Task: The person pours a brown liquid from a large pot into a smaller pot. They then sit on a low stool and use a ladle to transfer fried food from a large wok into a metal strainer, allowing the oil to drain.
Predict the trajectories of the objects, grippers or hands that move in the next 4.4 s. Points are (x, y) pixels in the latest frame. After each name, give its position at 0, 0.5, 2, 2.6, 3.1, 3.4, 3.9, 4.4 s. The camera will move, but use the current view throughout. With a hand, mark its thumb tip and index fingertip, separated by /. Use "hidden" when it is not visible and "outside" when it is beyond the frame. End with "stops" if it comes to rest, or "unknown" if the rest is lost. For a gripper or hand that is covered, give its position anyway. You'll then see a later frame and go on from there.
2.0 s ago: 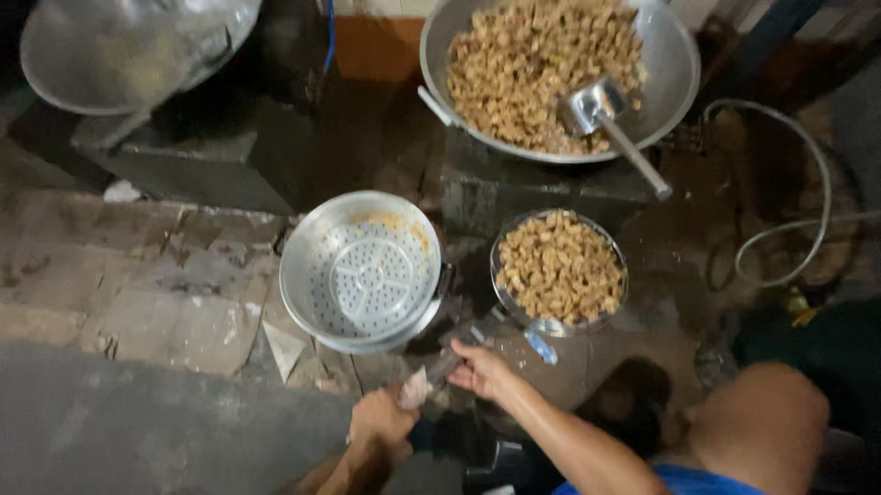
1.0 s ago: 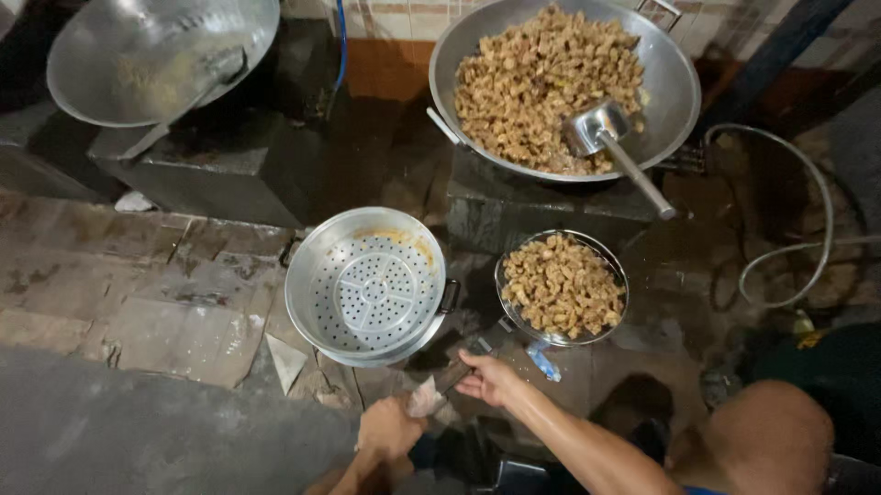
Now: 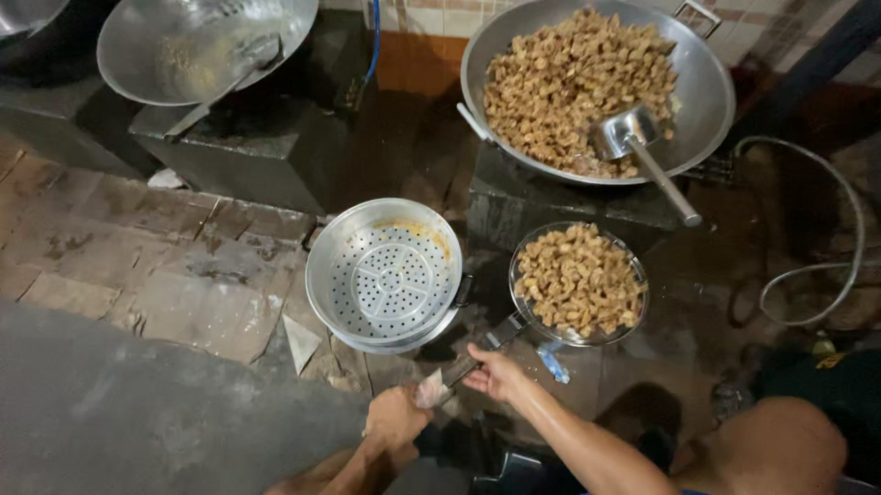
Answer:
wire strainer with long handle: (570, 290) (570, 301) (519, 265) (580, 294) (578, 308) (573, 285) (571, 293) (574, 292)
steel ladle: (635, 144) (635, 144) (635, 144) (644, 135) (702, 62) (665, 95) (621, 142) (590, 132)
left hand: (427, 408)/(419, 394) (427, 415)/(421, 397) (396, 429)/(385, 418) (423, 363)/(417, 351) (423, 350)/(415, 345) (419, 347)/(412, 341) (423, 350)/(416, 338) (418, 345)/(410, 340)
right hand: (470, 347)/(466, 353) (471, 351)/(468, 357) (455, 358)/(449, 369) (656, 197)/(668, 164) (709, 130)/(725, 117) (660, 172)/(673, 161) (642, 196)/(648, 205) (619, 175)/(624, 186)

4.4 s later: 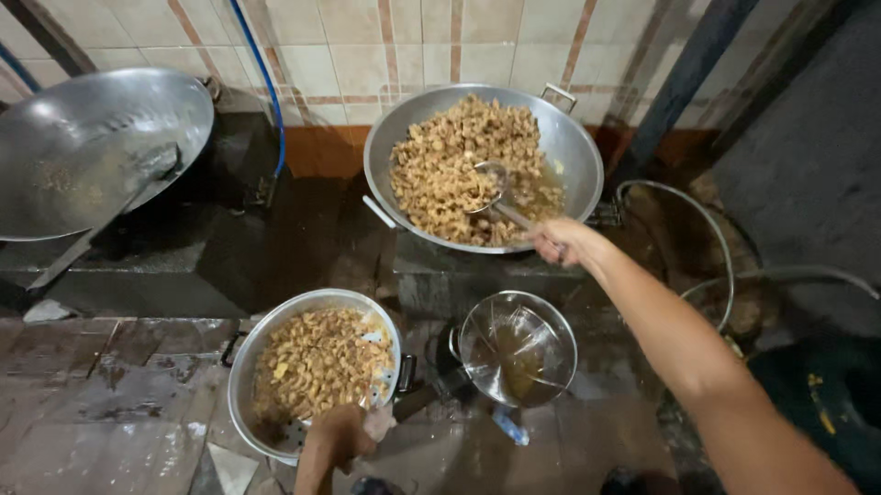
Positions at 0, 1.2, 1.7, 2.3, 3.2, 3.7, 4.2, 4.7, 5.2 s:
steel ladle: (497, 201) (566, 315) (554, 336) (593, 254) (533, 197) (505, 197) (508, 196) (557, 254) (567, 336)
left hand: (364, 444)/(354, 439) (379, 469)/(374, 467) (350, 474)/(355, 466) (361, 489)/(356, 478) (368, 454)/(364, 439) (370, 453)/(362, 443) (359, 453)/(353, 454) (371, 458)/(358, 458) (371, 459)/(358, 454)
right hand: (529, 235)/(535, 244) (633, 421)/(618, 405) (614, 458)/(618, 416) (665, 365)/(641, 364) (562, 238)/(572, 240) (547, 241)/(552, 247) (539, 249)/(536, 250) (638, 357)/(618, 349) (592, 424)/(591, 417)

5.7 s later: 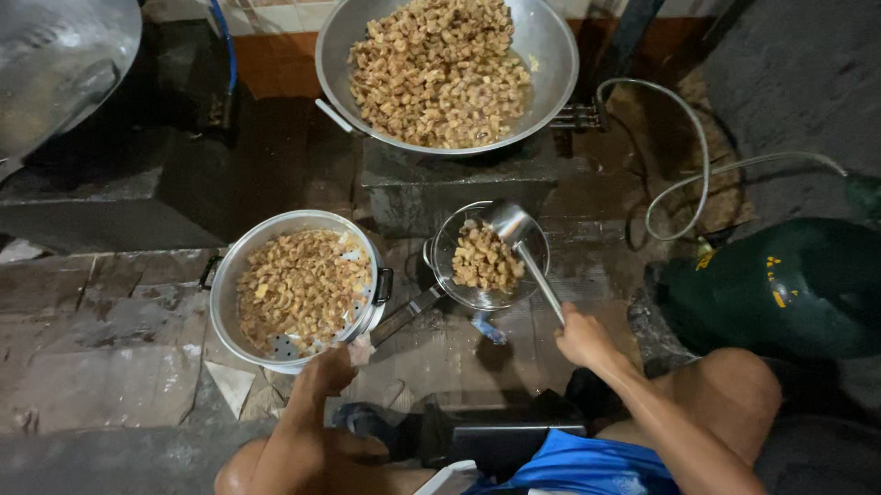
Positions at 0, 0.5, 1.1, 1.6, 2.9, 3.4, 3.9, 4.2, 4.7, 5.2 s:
steel ladle: (516, 238) (525, 235) (448, 57) (410, 100) (469, 98) (462, 95) (454, 103) (495, 85) (544, 207) (525, 230)
left hand: (350, 369)/(340, 361) (349, 374)/(339, 371) (355, 380)/(348, 375) (349, 384)/(343, 380) (354, 379)/(348, 375) (350, 375)/(344, 368) (354, 371)/(350, 371) (346, 376)/(349, 373) (348, 370)/(341, 377) (350, 368)/(342, 375)
right hand: (560, 331)/(566, 314) (564, 328)/(573, 304) (517, 149)/(518, 113) (518, 113)/(480, 95) (520, 149)/(520, 150) (497, 145)/(499, 141) (489, 153)/(500, 161) (551, 155)/(550, 169) (618, 303)/(608, 298) (576, 329)/(582, 304)

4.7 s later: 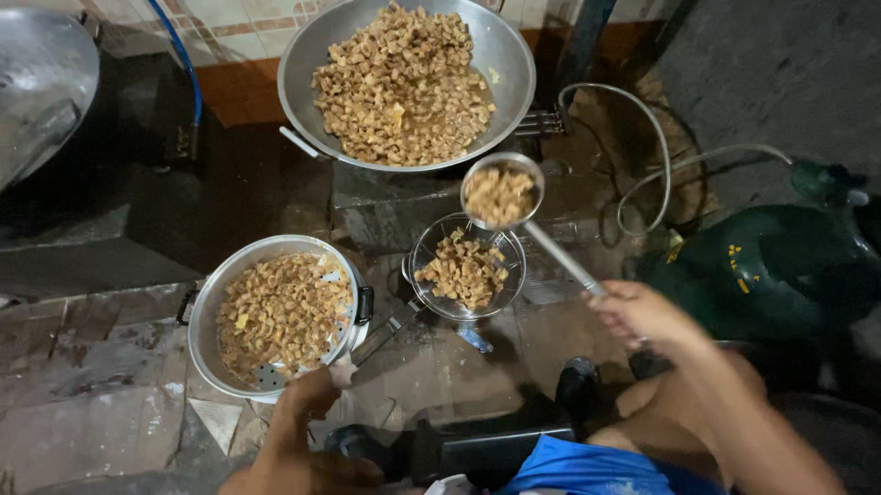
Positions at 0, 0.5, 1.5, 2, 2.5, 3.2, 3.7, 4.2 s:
steel ladle: (520, 217) (506, 240) (538, 243) (494, 62) (448, 103) (405, 120) (455, 116) (512, 206)
right hand: (598, 306)/(589, 303) (562, 335)/(566, 310) (592, 332)/(573, 325) (533, 121)/(540, 113) (472, 153)/(474, 157) (453, 155)/(452, 160) (511, 172)/(507, 176) (605, 294)/(589, 289)

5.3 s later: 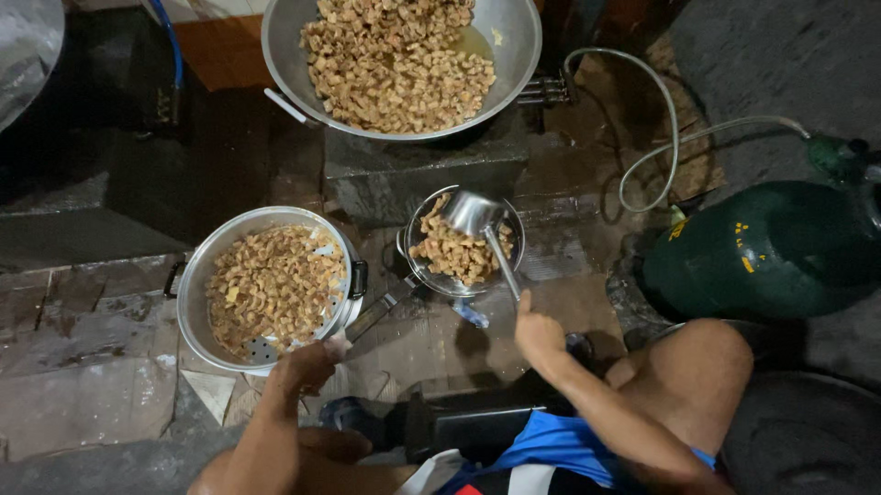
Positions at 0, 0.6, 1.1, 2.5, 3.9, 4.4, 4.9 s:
steel ladle: (485, 227) (474, 244) (517, 208) (495, 19) (451, 91) (447, 84) (436, 85)
left hand: (329, 379)/(327, 375) (312, 385)/(316, 379) (313, 387)/(326, 379) (343, 377)/(331, 371) (343, 375)/(329, 367) (348, 375)/(330, 360) (355, 366)/(331, 341)
right hand: (528, 319)/(530, 290) (526, 348)/(531, 314) (548, 312)/(552, 286) (522, 76)/(530, 75) (473, 122)/(472, 133) (480, 121)/(486, 133) (512, 146)/(521, 159)

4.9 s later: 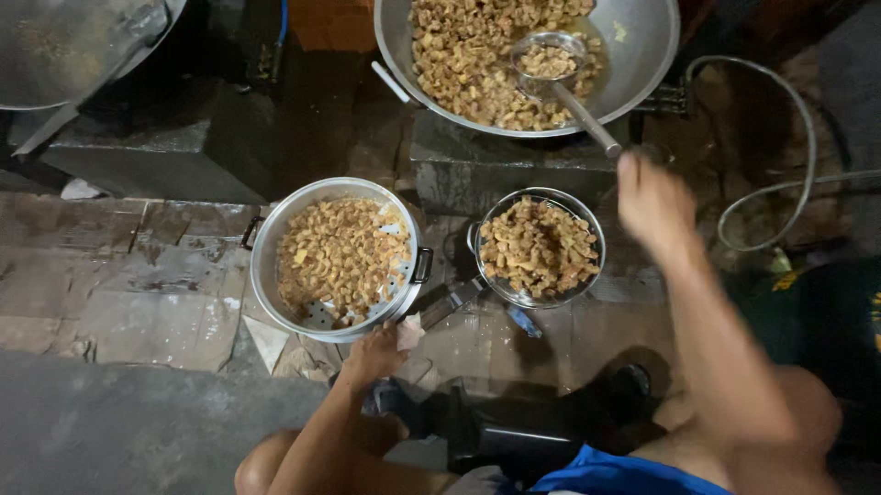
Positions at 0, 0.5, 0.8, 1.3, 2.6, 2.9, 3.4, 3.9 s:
left hand: (407, 352)/(387, 322) (402, 360)/(397, 347) (404, 367)/(397, 357) (401, 378)/(386, 365) (407, 376)/(385, 365) (396, 377)/(386, 364) (404, 375)/(389, 362) (405, 375)/(388, 357)
right hand: (627, 158)/(629, 173) (441, 306)/(432, 314) (442, 316)/(434, 325) stops

